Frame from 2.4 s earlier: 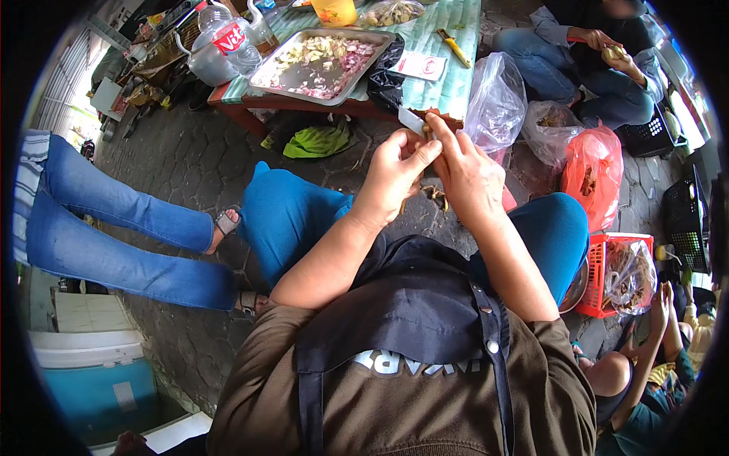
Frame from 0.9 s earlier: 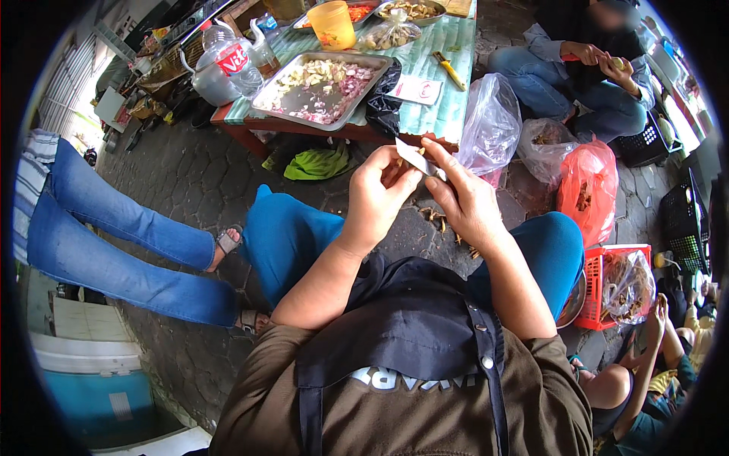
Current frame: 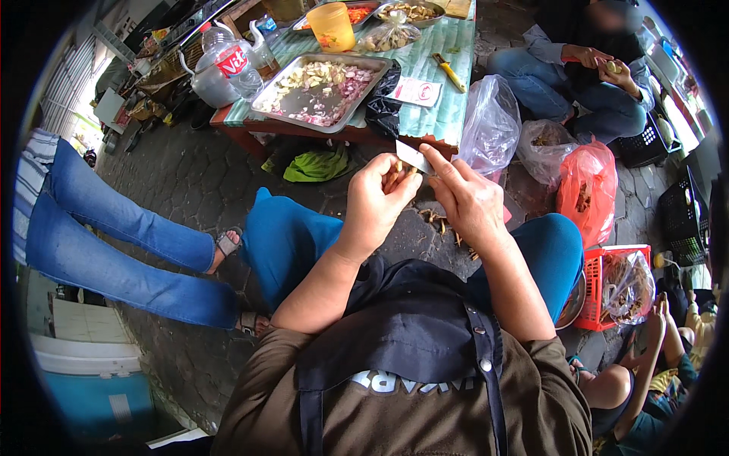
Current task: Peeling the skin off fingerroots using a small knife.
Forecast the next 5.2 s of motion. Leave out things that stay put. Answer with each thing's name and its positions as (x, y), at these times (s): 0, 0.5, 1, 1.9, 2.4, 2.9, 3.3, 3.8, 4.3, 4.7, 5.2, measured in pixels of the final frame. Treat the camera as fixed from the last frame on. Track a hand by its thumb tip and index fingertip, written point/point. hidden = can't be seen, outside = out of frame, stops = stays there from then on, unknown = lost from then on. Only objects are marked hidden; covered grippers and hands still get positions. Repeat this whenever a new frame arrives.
small knife with red handle: (427, 166) (423, 169) (423, 169) (426, 166) (421, 167) (438, 156) (454, 174) (566, 172) (606, 245) (454, 157) (424, 183)
long single fingerroot: (399, 169) (396, 173) (395, 174) (397, 175) (395, 173) (398, 170) (398, 189) (395, 190) (417, 204) (403, 192) (407, 203)
left hand: (413, 180)/(412, 174) (414, 178)/(410, 176) (412, 176)/(410, 173) (414, 175)/(410, 175) (414, 175)/(398, 184) (413, 171)/(410, 157) (412, 173)/(418, 165) (398, 159)/(412, 147) (419, 173)/(430, 165) (403, 161)/(414, 152) (404, 165)/(417, 155)
right hand: (434, 183)/(429, 145) (430, 186)/(426, 148) (427, 186)/(426, 147) (429, 184)/(427, 147) (428, 186)/(425, 148) (441, 171)/(438, 138) (432, 182)/(434, 154) (546, 170)/(549, 159) (589, 230)/(609, 209) (445, 170)/(450, 122) (428, 194)/(429, 155)

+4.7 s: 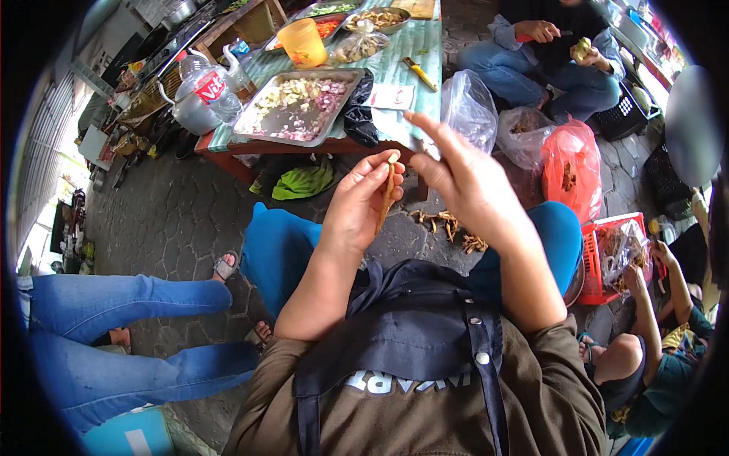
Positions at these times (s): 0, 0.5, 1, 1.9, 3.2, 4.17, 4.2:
small knife with red handle: (431, 152) (406, 181) (405, 182) (403, 187) (462, 183) (420, 174) (420, 173)
long single fingerroot: (387, 194) (393, 204) (386, 206) (380, 208) (412, 93) (389, 189) (389, 188)
left hand: (384, 164)/(394, 154) (385, 167)/(397, 156) (381, 174)/(391, 168) (376, 172)/(388, 170) (442, 69)/(457, 70) (391, 164)/(401, 150) (391, 165)/(401, 150)
right hand: (424, 165)/(422, 119) (412, 192)/(408, 154) (412, 195)/(403, 158) (409, 201)/(397, 160) (456, 159)/(456, 149) (417, 186)/(413, 145) (417, 186)/(413, 146)

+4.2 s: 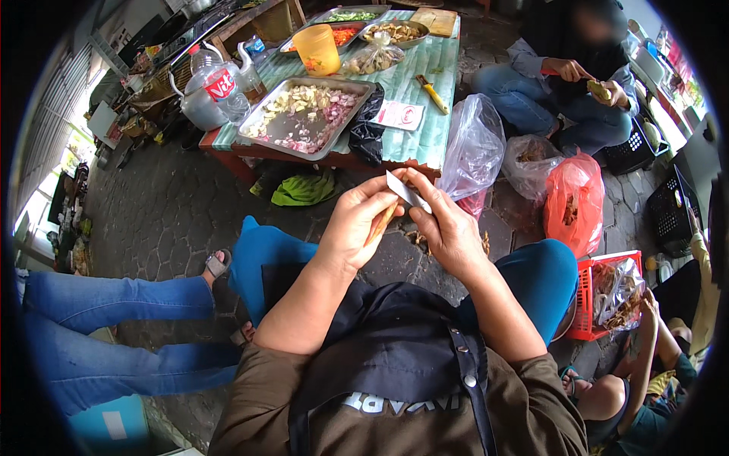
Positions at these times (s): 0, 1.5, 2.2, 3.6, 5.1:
small knife with red handle: (419, 202) (414, 199) (443, 203) (437, 235) (386, 199)
branched fingerroot cluster: hidden hidden hidden (425, 240) (353, 192)
left hand: (391, 191)/(403, 177) (391, 192)/(400, 176) (393, 194)/(389, 168) (346, 175)/(361, 165) (340, 209)/(341, 203)
right hand: (415, 215)/(415, 173) (413, 213)/(411, 175) (416, 212)/(417, 195) (456, 240)/(449, 233) (367, 192)/(372, 197)

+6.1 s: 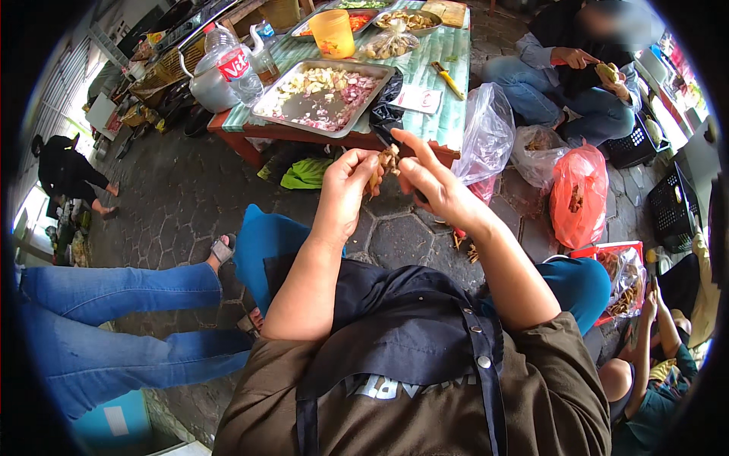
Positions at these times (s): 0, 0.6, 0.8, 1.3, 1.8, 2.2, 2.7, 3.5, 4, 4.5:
small knife with red handle: (423, 199) (408, 166) (410, 168) (425, 173) (451, 169) (416, 163) (423, 179) (453, 173) (607, 272) (625, 263)
branched fingerroot cluster: (387, 163) (404, 168) (407, 171) (415, 170) (416, 115) (421, 115) (421, 115) (421, 115) (421, 115) (417, 104)
short fingerroot piece: (374, 185) (383, 184) (387, 184) (409, 180) (387, 166) (395, 156) (398, 161) (428, 170) hidden hidden
left hand: (373, 157)/(382, 160) (389, 161)/(394, 163) (393, 163)/(396, 168) (408, 173)/(410, 176) (378, 160)/(383, 144) (380, 159)/(385, 151) (387, 162)/(389, 155) (414, 173)/(415, 163) (422, 148)/(419, 138) (413, 110)/(412, 99)
right hand: (404, 165)/(398, 140) (413, 174)/(404, 160) (414, 175)/(404, 165) (427, 161)/(416, 157) (434, 125)/(432, 113) (418, 169)/(412, 150) (423, 169)/(410, 164) (442, 182)/(447, 174) (598, 274)/(602, 277) (625, 235)/(622, 221)

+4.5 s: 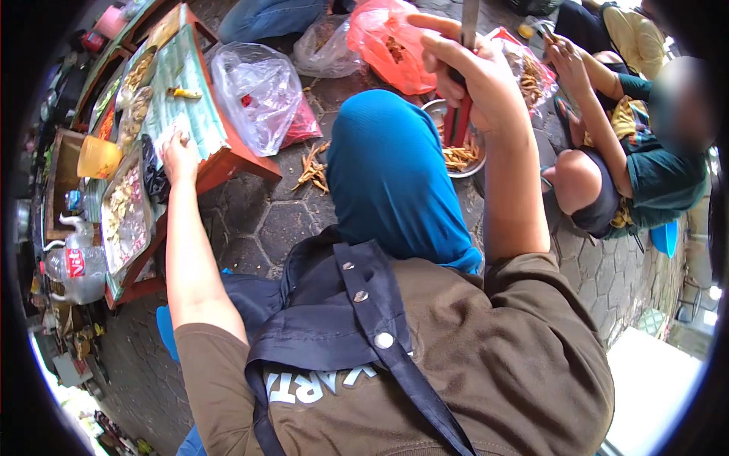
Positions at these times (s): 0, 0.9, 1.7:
small knife with red handle: (464, 71) (319, 96) (322, 102)
branched fingerroot cluster: (182, 138) (225, 139) (299, 187)
left hand: (185, 144)/(179, 136) (217, 139)/(223, 127) (306, 191)/(299, 185)
right hand: (426, 45)/(414, 34) (292, 110)/(288, 102) (297, 118)/(294, 104)

